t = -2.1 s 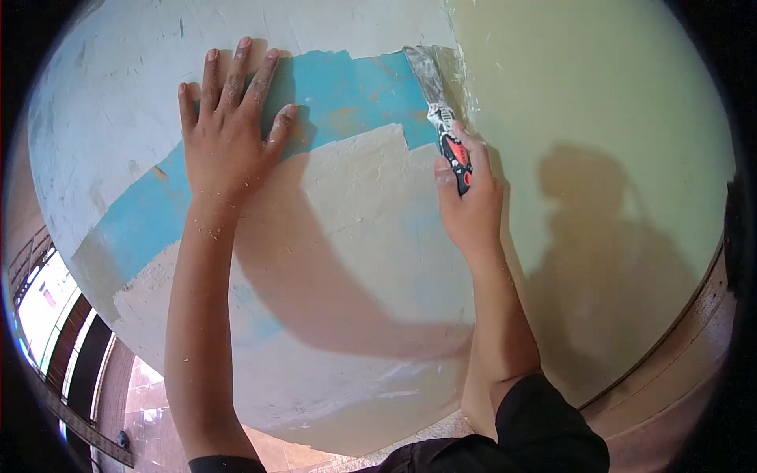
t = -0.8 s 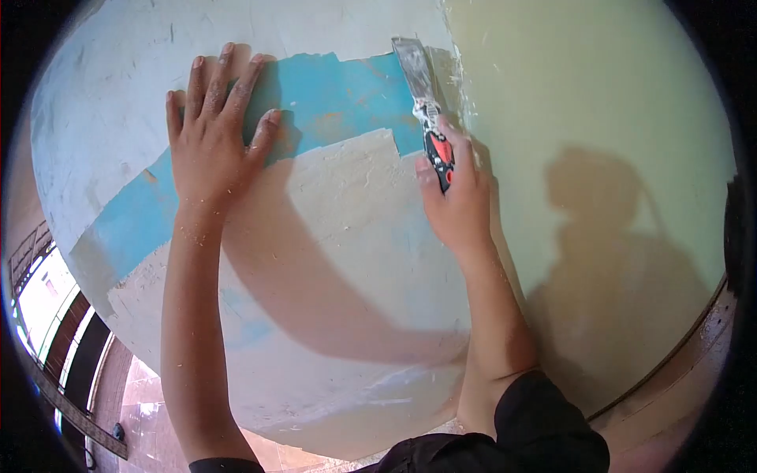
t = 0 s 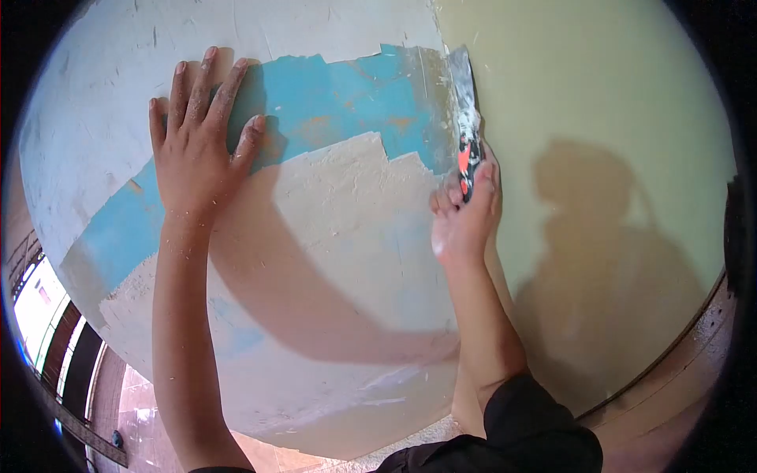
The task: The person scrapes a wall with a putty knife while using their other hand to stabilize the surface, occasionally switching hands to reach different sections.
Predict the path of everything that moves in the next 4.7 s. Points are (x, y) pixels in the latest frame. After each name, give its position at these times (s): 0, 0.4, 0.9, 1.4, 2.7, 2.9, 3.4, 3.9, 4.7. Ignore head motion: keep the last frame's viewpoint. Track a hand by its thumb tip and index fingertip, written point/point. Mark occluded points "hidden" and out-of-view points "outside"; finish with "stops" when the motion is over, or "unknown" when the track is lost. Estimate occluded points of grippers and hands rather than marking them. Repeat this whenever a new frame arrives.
putty knife with red and black handle: (468, 123) (466, 111) (464, 133) (448, 133) (430, 113) (422, 104) (401, 122) (377, 134) (350, 132)
right hand: (488, 156)/(469, 136) (485, 145)/(468, 129) (482, 170)/(463, 156) (444, 181)/(463, 156) (432, 161)/(447, 137) (427, 150)/(441, 123) (412, 176)/(421, 140) (389, 190)/(400, 150) (365, 195)/(376, 150)

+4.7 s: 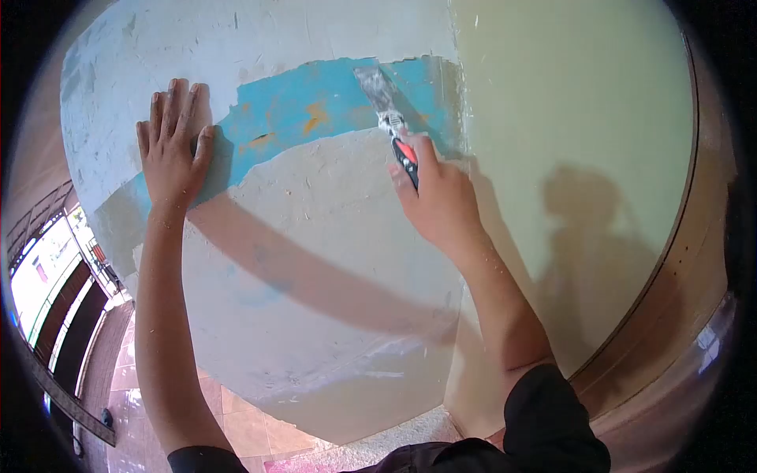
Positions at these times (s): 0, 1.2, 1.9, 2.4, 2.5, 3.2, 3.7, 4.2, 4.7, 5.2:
putty knife with red and black handle: (392, 123) (464, 107) (427, 118) (417, 118) (415, 104) (333, 152) (186, 250) (136, 268) (112, 261) (122, 263)
right hand: (398, 171)/(409, 139) (461, 139)/(477, 121) (426, 158)/(439, 131) (417, 163)/(429, 135) (418, 147)/(429, 120) (347, 207)/(364, 160) (331, 141)/(328, 115) (227, 80)/(221, 51) (238, 77)/(234, 48) (240, 74)/(233, 46)

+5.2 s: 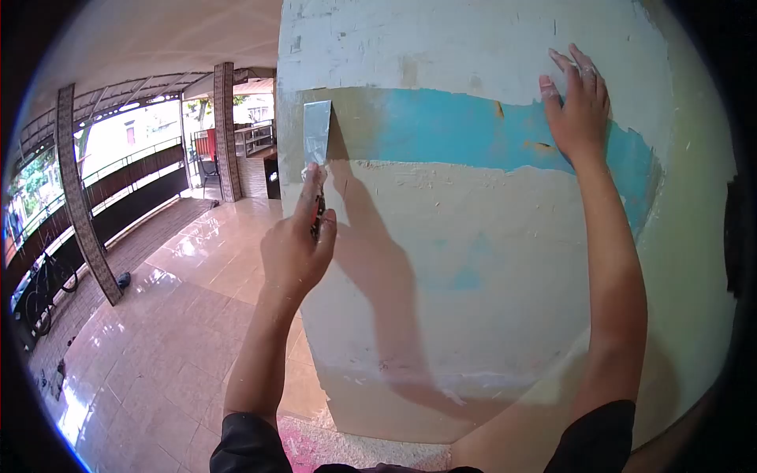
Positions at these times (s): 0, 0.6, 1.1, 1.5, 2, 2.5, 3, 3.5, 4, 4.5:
putty knife with red and black handle: (315, 167) (333, 157) (302, 167) (288, 170) (284, 143) (278, 125) (275, 90) (258, 102) (259, 68) (258, 71)
left hand: (327, 213)/(311, 162) (337, 211)/(325, 156) (311, 207)/(295, 158) (294, 207)/(279, 165) (293, 184)/(277, 139) (285, 164)/(272, 123) (282, 126)/(271, 86) (252, 119)/(249, 95) (251, 76)/(262, 64) (249, 82)/(259, 68)

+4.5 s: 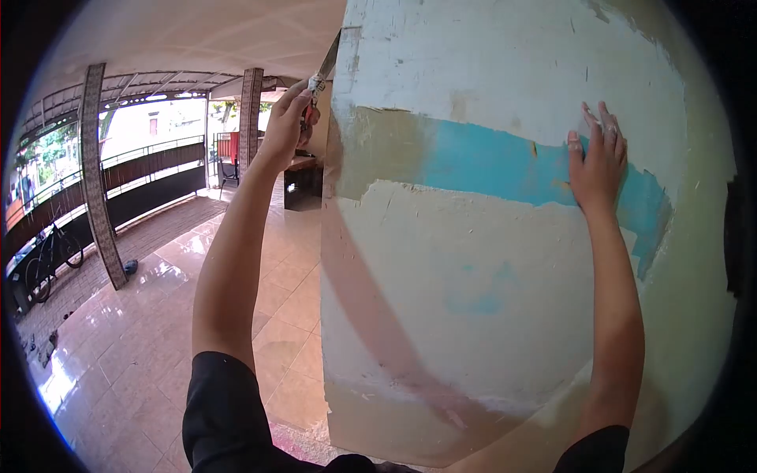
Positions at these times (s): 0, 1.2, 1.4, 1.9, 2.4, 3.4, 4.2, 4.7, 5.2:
putty knife with red and black handle: (316, 83) outside (320, 45) (353, 10) outside hidden outside outside outside
left hand: (307, 91)/(316, 80) outside (318, 56)/(313, 44) (352, 29)/(347, 5) (363, 18)/outside outside (370, 12)/outside outside (356, 9)/outside
right hand: (575, 135)/(585, 106) (569, 147)/(577, 111) (567, 149)/(576, 113) stops

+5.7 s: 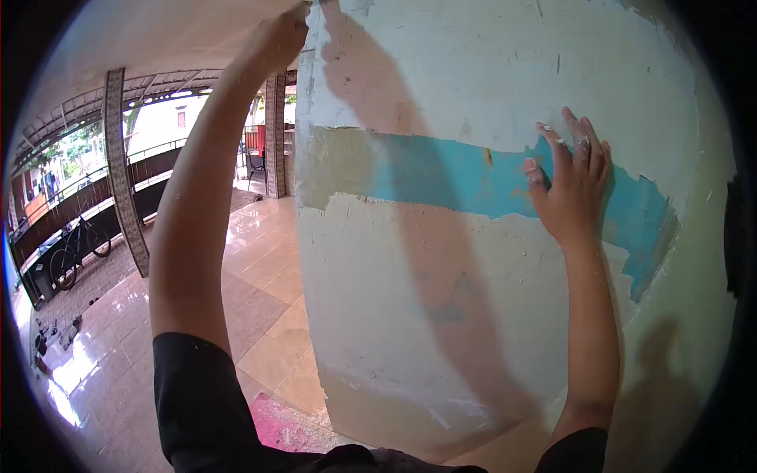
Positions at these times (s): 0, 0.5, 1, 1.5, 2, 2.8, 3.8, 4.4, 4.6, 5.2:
putty knife with red and black handle: (309, 5) (312, 14) (315, 24) (303, 84) (315, 135) (334, 161) (517, 240) (555, 241) (545, 247) (495, 276)
left hand: (299, 20)/(306, 5) (319, 3)/outside (306, 49)/(312, 31) (303, 114)/(300, 83) (314, 171)/(310, 134) (337, 202)/(331, 159) (506, 309)/(520, 242) (400, 160)/(404, 115) (396, 159)/(402, 116) (393, 167)/(395, 119)
right hand: (540, 161)/(544, 127) (539, 163)/(542, 127) (539, 166)/(542, 132) (536, 168)/(540, 133) (537, 168)/(542, 135) (530, 204)/(539, 170) (509, 299)/(515, 265) (538, 285)/(553, 266) (521, 288)/(540, 271) (480, 316)/(503, 295)

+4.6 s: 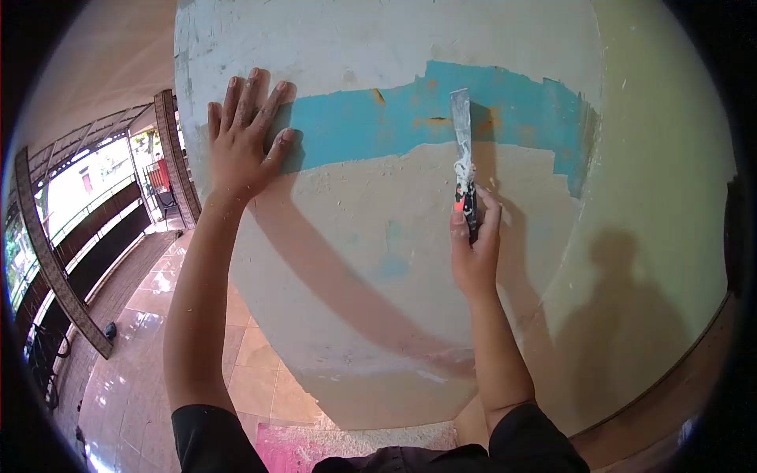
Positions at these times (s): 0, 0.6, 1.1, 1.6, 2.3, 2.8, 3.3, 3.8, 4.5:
putty knife with red and black handle: (465, 168) (424, 214) (406, 220) (412, 220) (418, 173) (408, 159) (384, 171) (366, 167) (354, 166)
left hand: (287, 129)/(282, 85) (285, 138)/(276, 90) (304, 163)/(287, 87) (300, 169)/(278, 91) (315, 117)/(304, 69) (309, 118)/(299, 72) stops
right hand: (454, 214)/(468, 194) (424, 258)/(439, 230) (390, 263)/(414, 231) (395, 264)/(419, 235) (414, 220)/(427, 181) (400, 210)/(417, 171) (371, 227)/(391, 182) (353, 226)/(373, 177) (345, 221)/(361, 172)

